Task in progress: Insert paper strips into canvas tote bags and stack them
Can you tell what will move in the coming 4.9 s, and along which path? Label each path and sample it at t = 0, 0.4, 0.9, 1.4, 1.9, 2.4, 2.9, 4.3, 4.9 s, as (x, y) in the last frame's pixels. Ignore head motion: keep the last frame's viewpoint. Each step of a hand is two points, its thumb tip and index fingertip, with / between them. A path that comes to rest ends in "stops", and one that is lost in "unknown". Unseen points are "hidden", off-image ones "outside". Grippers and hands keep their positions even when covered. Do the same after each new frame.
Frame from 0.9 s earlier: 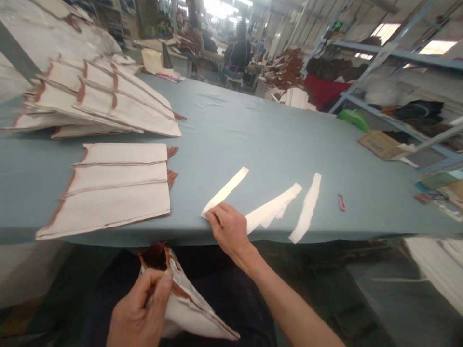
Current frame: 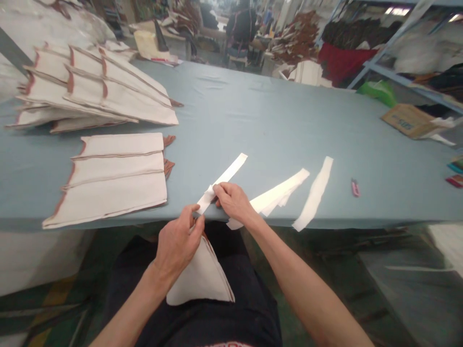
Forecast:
cream canvas bag with brown lining: (201, 275) (194, 282) (189, 274) (202, 239) (190, 261) (167, 330) outside outside outside
white paper strip: (224, 179) (233, 174) (249, 147) (268, 135) (237, 130) (16, 333) outside hidden hidden
left hand: (200, 218)/(199, 208) (207, 215)/(203, 204) (207, 217)/(203, 205) (205, 217)/(205, 208) (202, 211)/(203, 201) (190, 268)/(206, 252) (134, 308)/(169, 287) outside outside
right hand: (215, 186)/(216, 202) (228, 173)/(229, 188) (257, 119)/(258, 123) (278, 104)/(280, 108) (232, 99)/(233, 106) (127, 166)/(157, 191) (183, 243)/(190, 258) outside outside

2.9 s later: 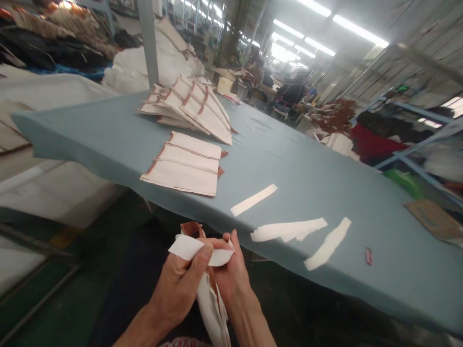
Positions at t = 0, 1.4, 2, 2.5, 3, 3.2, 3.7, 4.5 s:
cream canvas bag with brown lining: (210, 299) (200, 303) (177, 273) (194, 278) (189, 287) (186, 288) (179, 286) (180, 270)
white paper strip: (203, 253) (215, 276) (207, 289) (222, 293) (204, 277) (202, 277) (198, 275) (196, 280)
left hand: (212, 243)/(221, 247) (198, 284)/(185, 295) (193, 287)/(188, 310) (200, 259)/(198, 285) (199, 266)/(197, 291) (197, 264)/(198, 282) (186, 259)/(193, 272) (189, 275)/(191, 281)
right hand: (233, 224)/(226, 240) (226, 278)/(215, 279) (218, 291)/(209, 295) (220, 275)/(224, 295) (205, 268)/(205, 283) (205, 269)/(204, 281) (200, 264)/(200, 275) (195, 269)/(198, 282)

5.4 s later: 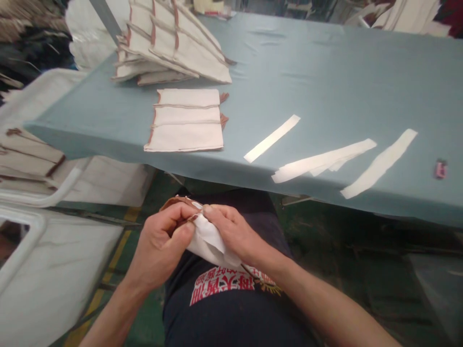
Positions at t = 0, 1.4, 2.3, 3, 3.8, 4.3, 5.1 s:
cream canvas bag with brown lining: (199, 241) (208, 247) (202, 243) (208, 271) (209, 255) (215, 252) (216, 255)
white paper strip: (211, 239) (221, 254) (223, 257) (227, 271) (218, 262) (225, 266) (210, 230)
left hand: (193, 223)/(201, 232) (192, 217)/(213, 218) (194, 217)/(191, 235) (211, 229)/(193, 253) (214, 223)/(180, 239) unknown
right hand: (201, 206)/(212, 231) (207, 217)/(218, 220) (222, 222)/(226, 227) (221, 236)/(233, 243) (225, 226)/(223, 238) (211, 218)/(222, 231) (182, 188)/(215, 203)

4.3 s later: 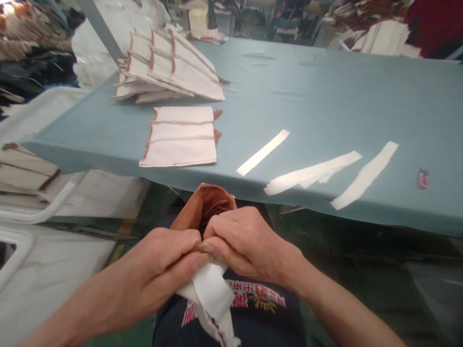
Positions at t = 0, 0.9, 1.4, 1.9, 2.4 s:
cream canvas bag with brown lining: (203, 275) (204, 276) (178, 205) (193, 238) (203, 241)
white paper strip: (212, 289) (199, 251) (187, 200) (197, 223) (201, 229)
right hand: (198, 240)/(211, 251) (172, 210)/(205, 221) (188, 197)/(196, 207) (204, 227)/(225, 241) (208, 232)/(223, 252)

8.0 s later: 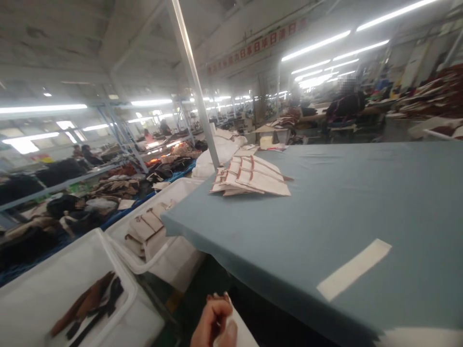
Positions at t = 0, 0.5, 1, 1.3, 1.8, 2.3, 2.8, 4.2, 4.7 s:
cream canvas bag with brown lining: (270, 283) outside outside outside outside outside outside outside outside

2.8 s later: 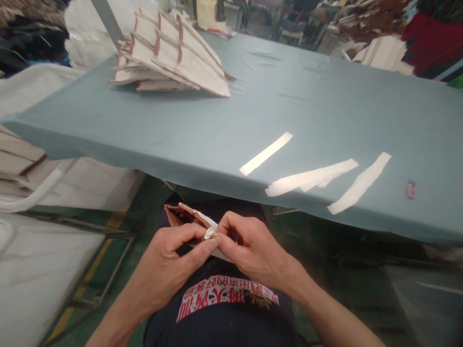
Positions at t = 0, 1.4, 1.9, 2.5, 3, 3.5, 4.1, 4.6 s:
cream canvas bag with brown lining: (206, 236) (213, 242) (232, 228) (224, 231) (232, 219) (239, 215) (232, 220) (246, 196)
white paper strip: (266, 153) (266, 153) (266, 153) (260, 153) (262, 150) (264, 149) (267, 138) (281, 136)
left hand: (214, 239)/(215, 255) (214, 233)/(213, 243) (219, 209)/(216, 231) (221, 205)/(221, 213) (237, 181)/(232, 189) (248, 175)/(247, 175) (244, 182)/(244, 174) (251, 173)/(248, 171)
right hand: (211, 237)/(225, 247) (230, 249)/(225, 243) (249, 193)/(249, 188) (244, 179)/(241, 173) (254, 163)/(251, 168) (256, 158)/(255, 168) (297, 106)/(291, 115) (311, 103)/(309, 107)

